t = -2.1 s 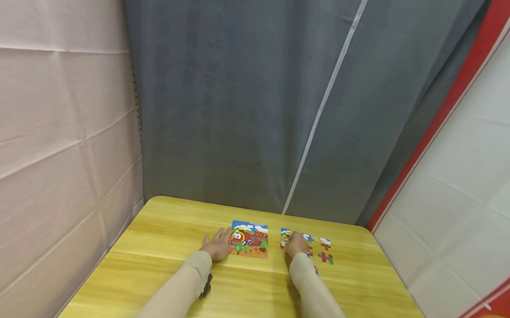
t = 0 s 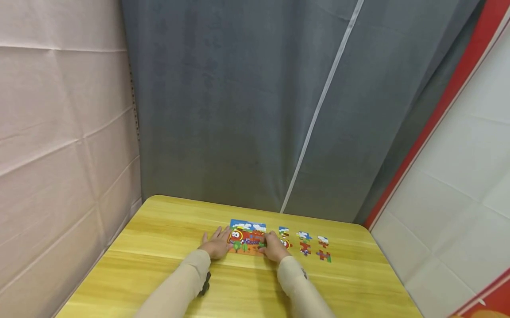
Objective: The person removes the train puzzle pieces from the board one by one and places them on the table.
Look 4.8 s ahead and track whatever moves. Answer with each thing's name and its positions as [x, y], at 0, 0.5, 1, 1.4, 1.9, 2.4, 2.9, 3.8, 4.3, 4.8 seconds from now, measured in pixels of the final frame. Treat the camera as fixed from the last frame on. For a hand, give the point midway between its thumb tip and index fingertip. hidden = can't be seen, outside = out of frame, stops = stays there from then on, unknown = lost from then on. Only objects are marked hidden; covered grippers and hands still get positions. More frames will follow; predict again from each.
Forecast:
orange corner puzzle piece with bush: [260, 249] [260, 249] [260, 248] [260, 244] [265, 243] [268, 243] [273, 244] [281, 249] [288, 253] [294, 258]
right hand: [259, 250] [259, 249] [261, 246] [263, 244] [267, 242] [273, 241] [276, 244] [285, 249] [291, 252] [298, 257]

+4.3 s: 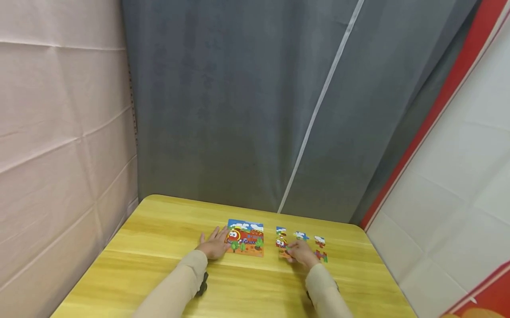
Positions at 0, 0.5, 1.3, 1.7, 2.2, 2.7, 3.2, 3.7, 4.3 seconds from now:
orange corner puzzle piece with bush: [285, 253] [292, 258] [304, 267] [311, 270] [322, 272] stops
right hand: [288, 252] [295, 256] [307, 266] [315, 271] [326, 274] [327, 274] [326, 273] [317, 267] unknown

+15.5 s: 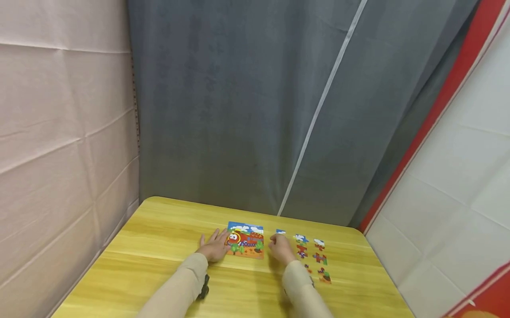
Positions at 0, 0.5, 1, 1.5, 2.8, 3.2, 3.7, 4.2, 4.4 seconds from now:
right hand: [270, 244] [259, 243] [250, 243] [244, 248] [236, 250] [238, 245] stops

